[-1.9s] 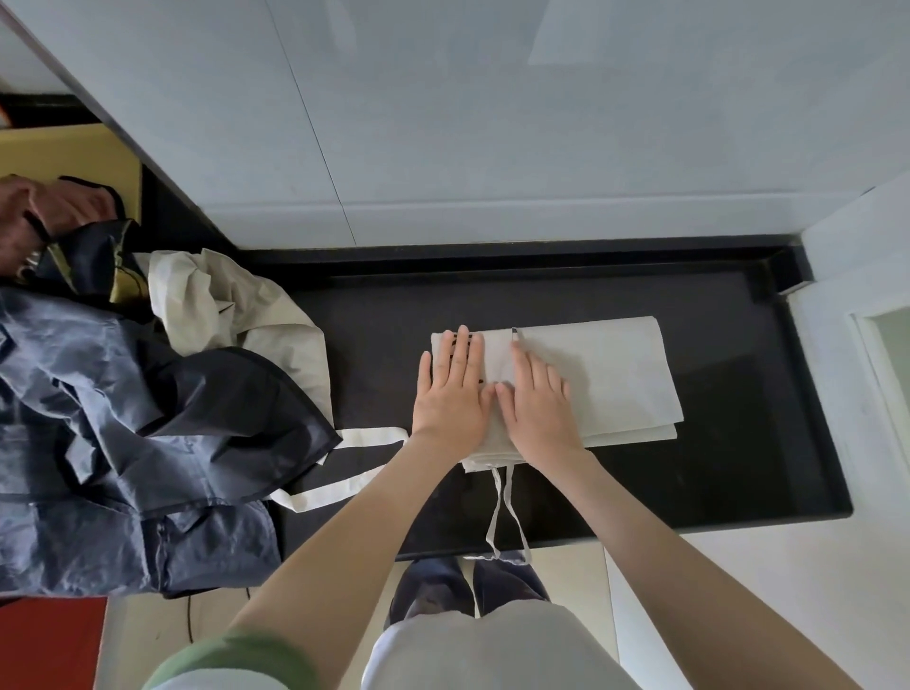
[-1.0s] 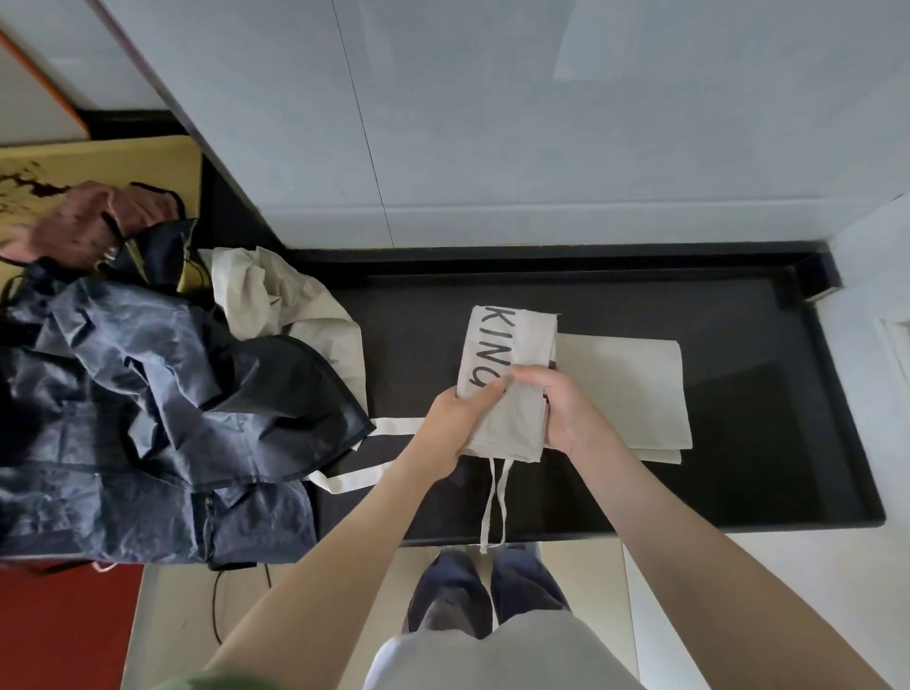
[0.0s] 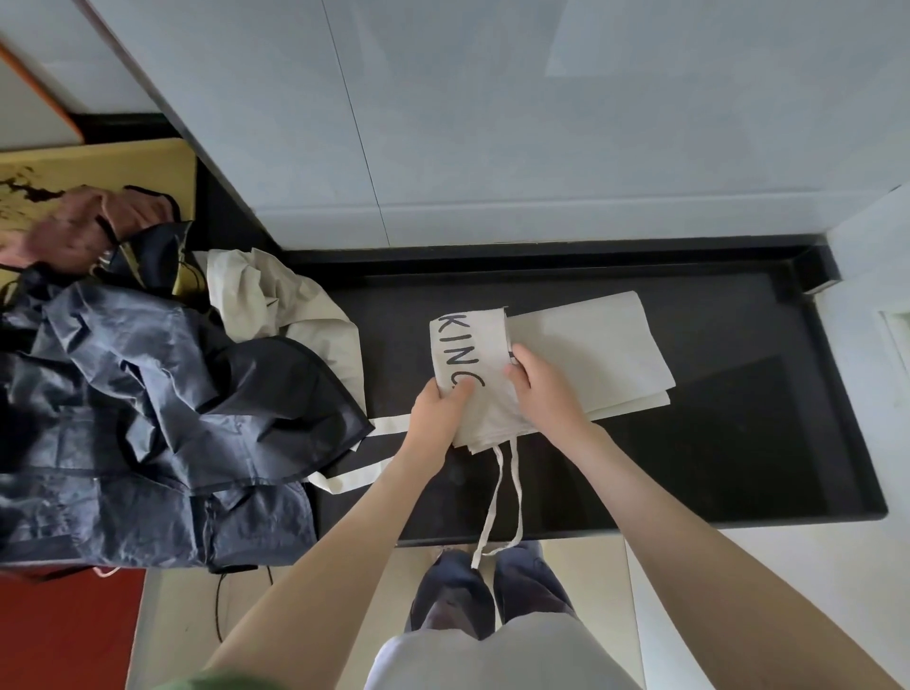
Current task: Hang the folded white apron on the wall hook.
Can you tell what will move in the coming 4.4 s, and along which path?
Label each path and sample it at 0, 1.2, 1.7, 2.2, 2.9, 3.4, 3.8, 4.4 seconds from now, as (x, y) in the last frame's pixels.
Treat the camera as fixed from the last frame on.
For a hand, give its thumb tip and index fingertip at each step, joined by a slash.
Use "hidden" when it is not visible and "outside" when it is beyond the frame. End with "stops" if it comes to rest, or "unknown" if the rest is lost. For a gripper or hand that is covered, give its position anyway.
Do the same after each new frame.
white apron with black lettering: (543, 363) (553, 356) (554, 361) (556, 367) (545, 372) (527, 379) (519, 369) (519, 373)
left hand: (466, 378)/(461, 376) (482, 370)/(471, 369) (470, 364)/(463, 372) (469, 371)/(467, 375) (501, 341)/(505, 347) (516, 358)/(512, 367) (511, 362)/(516, 357) (502, 335)/(516, 343)

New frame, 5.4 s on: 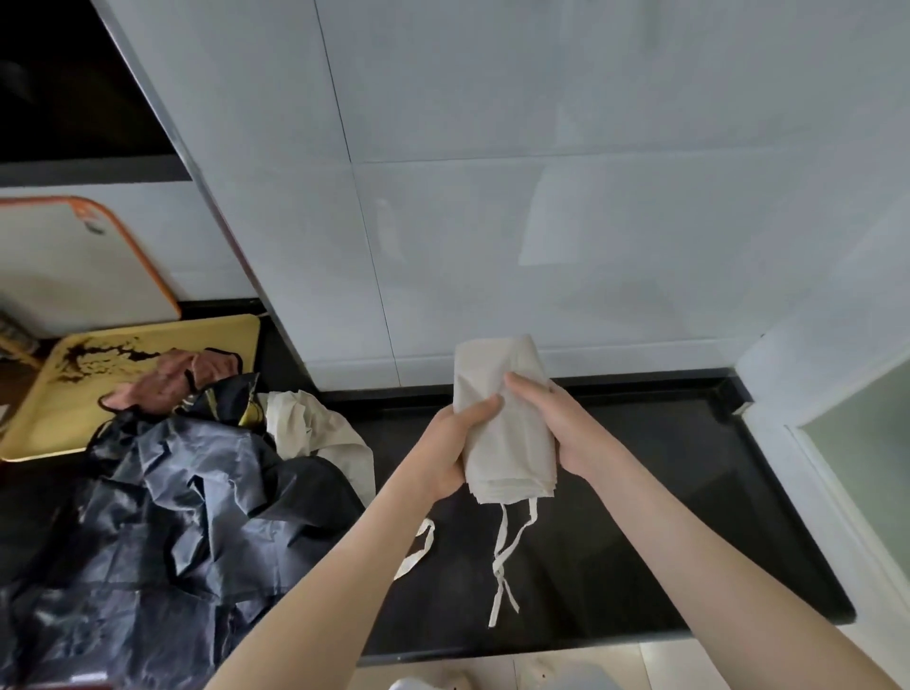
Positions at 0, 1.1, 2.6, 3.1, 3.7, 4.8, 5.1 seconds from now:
white apron with black lettering: (506, 418) (532, 398) (555, 377) (596, 336) (596, 319) (558, 402) (565, 401)
left hand: (504, 407)/(512, 407) (525, 378)/(520, 392) (539, 357)/(546, 364) (558, 363)/(570, 354) (502, 300)/(561, 359) (577, 352)/(566, 314) (564, 354)/(563, 363)
right hand: (502, 375)/(496, 378) (561, 321)/(551, 321) (571, 340)/(534, 352) (605, 321)/(575, 312) (571, 330)/(559, 329) (562, 369)/(562, 338) (576, 359)/(569, 344)

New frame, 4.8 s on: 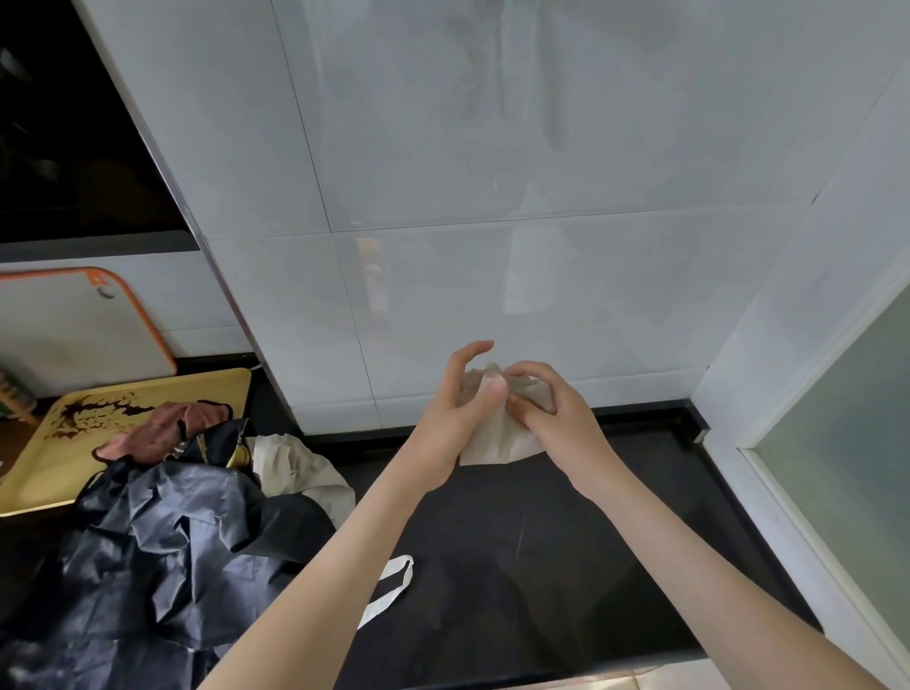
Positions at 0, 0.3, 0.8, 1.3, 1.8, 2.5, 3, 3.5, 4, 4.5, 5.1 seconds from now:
white apron with black lettering: (502, 420) (510, 420) (518, 420) (516, 432) (504, 447) (513, 437) (521, 460) (501, 462) (475, 379) (508, 410) (477, 378)
left hand: (510, 374)/(504, 346) (505, 379)/(506, 387) (492, 366)/(492, 394) (499, 379)/(499, 396) (506, 389)/(504, 402) (524, 393)/(509, 402) (520, 422)/(518, 447) (491, 419)/(475, 452) (435, 364)/(450, 363) (489, 366)/(489, 393) (432, 358)/(442, 380)
right hand: (507, 393)/(504, 367) (518, 384)/(511, 372) (534, 374)/(529, 391) (527, 384)/(537, 403) (528, 410)/(527, 424) (530, 372)/(524, 398) (500, 388)/(501, 408) (555, 323)/(561, 362) (521, 401)/(505, 411) (510, 395)/(501, 398) (500, 422)/(480, 416)

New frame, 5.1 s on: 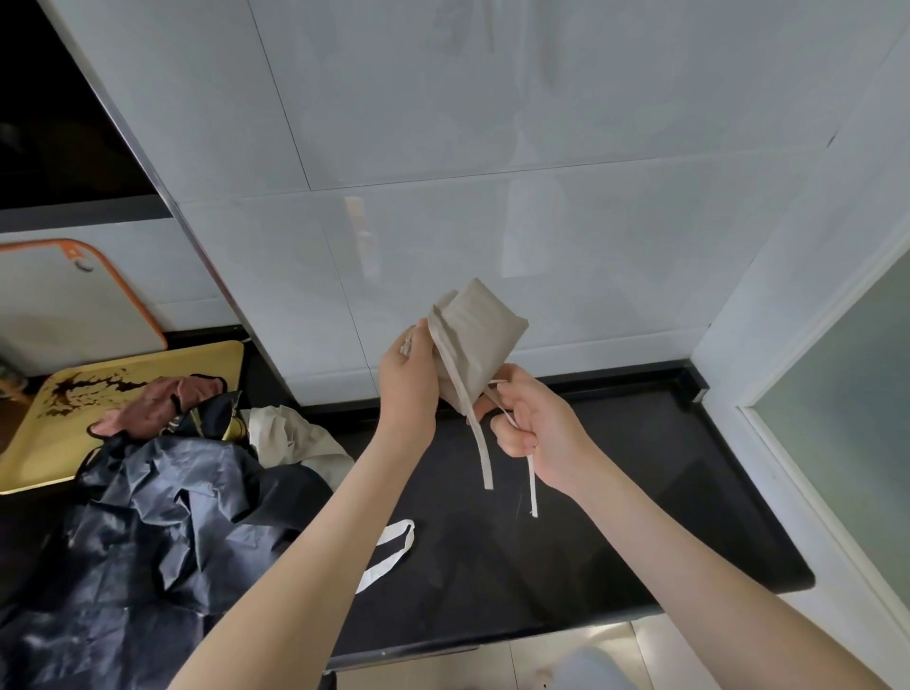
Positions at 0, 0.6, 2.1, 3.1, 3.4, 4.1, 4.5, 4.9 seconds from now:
white apron with black lettering: (471, 341) (457, 404) (419, 493) (420, 488) (420, 488) (420, 490) (419, 486) (432, 487)
left hand: (423, 322)/(435, 345) (421, 403)/(436, 398) (452, 505)/(460, 491) (435, 471)/(445, 496) (427, 470)/(432, 482) (433, 475)/(440, 487) (435, 468)/(445, 479) (410, 468)/(418, 477)
right hand: (495, 387)/(475, 381) (504, 399)/(488, 428) (458, 507)/(459, 517) (450, 475)/(437, 484) (434, 505)/(434, 510) (439, 483)/(437, 490) (470, 455)/(463, 456) (483, 444)/(477, 450)

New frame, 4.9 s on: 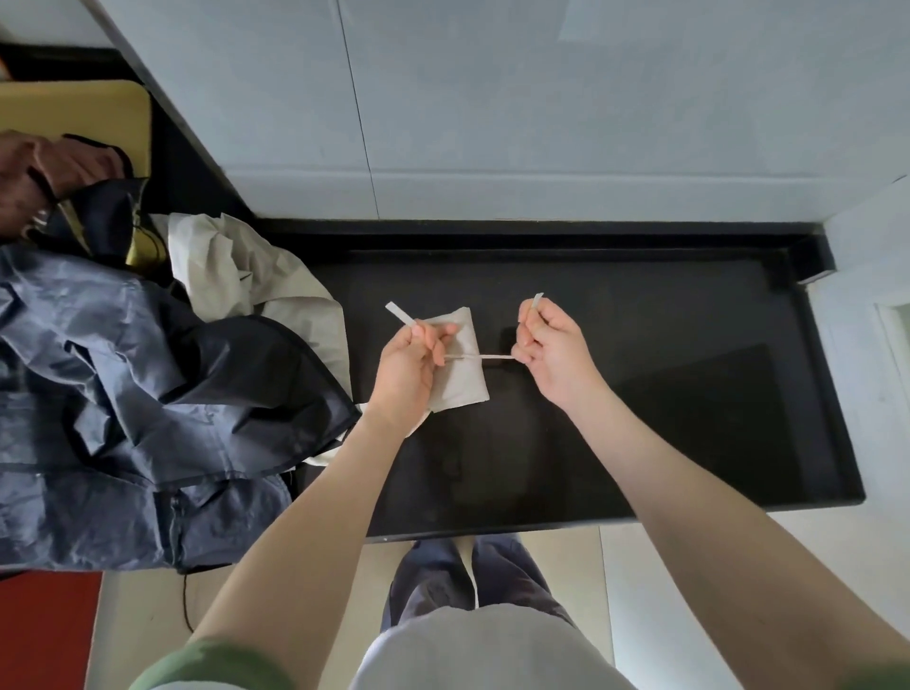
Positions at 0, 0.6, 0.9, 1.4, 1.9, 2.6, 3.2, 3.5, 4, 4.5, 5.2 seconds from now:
left hand: (421, 333)/(436, 352) (439, 330)/(463, 323) (466, 335)/(429, 282) (469, 357)/(469, 347) (484, 355)/(475, 362) (472, 341)/(475, 356) (481, 342)/(478, 355) (479, 338)/(488, 367) (469, 353)/(493, 374) (478, 350)/(488, 377) (480, 344)/(492, 369)
right hand: (528, 314)/(522, 324) (448, 359)/(445, 362) (470, 349)/(459, 358) (476, 346)/(466, 350) (481, 352)/(478, 349) (499, 355)/(499, 362) (515, 372)/(507, 384) (502, 351)/(502, 372) (490, 364)/(480, 368) (479, 369)/(485, 349) (490, 375)/(483, 377)

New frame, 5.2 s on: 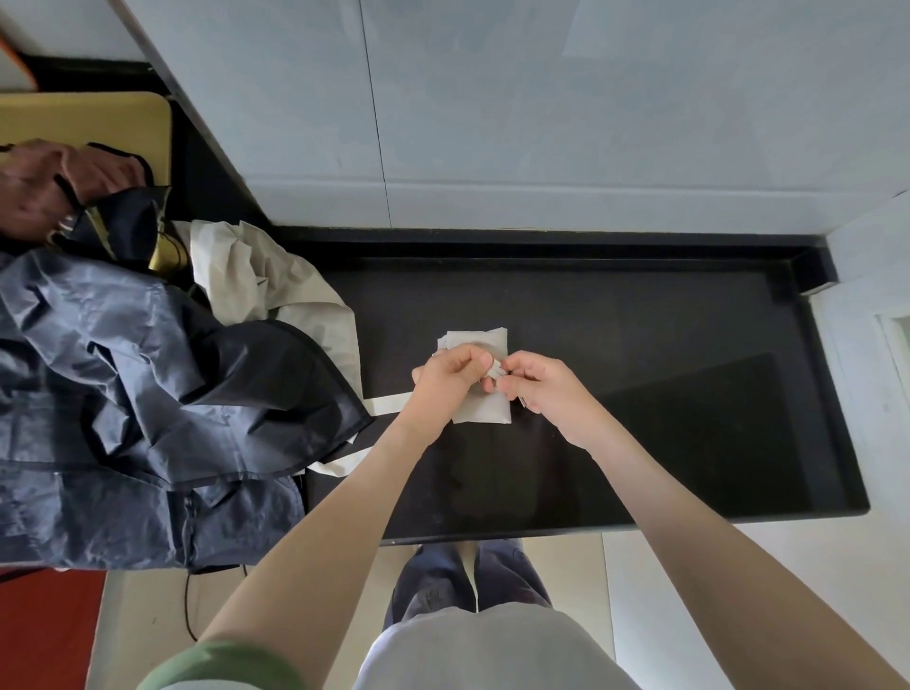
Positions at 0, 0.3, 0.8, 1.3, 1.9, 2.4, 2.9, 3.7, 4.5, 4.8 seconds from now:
white apron with black lettering: (476, 376) (476, 378) (476, 378) (480, 375) (477, 375) (479, 375) (477, 378) (472, 383) (528, 306) (576, 234)
left hand: (490, 349)/(501, 374) (503, 362)/(505, 382) (484, 411)/(487, 393) (461, 400)/(494, 388) (485, 379)/(484, 386) (476, 419)/(484, 406) (478, 389)/(474, 396) (479, 392)/(474, 403) (520, 283)/(510, 260) (545, 175)/(554, 216)
right hand: (499, 380)/(492, 382) (502, 378)/(497, 385) (505, 384)/(497, 399) (502, 391)/(506, 399) (506, 389)/(492, 393) (511, 377)/(499, 381) (521, 380)/(504, 382) (503, 370)/(514, 386) (566, 258)/(555, 264) (599, 209)/(601, 228)

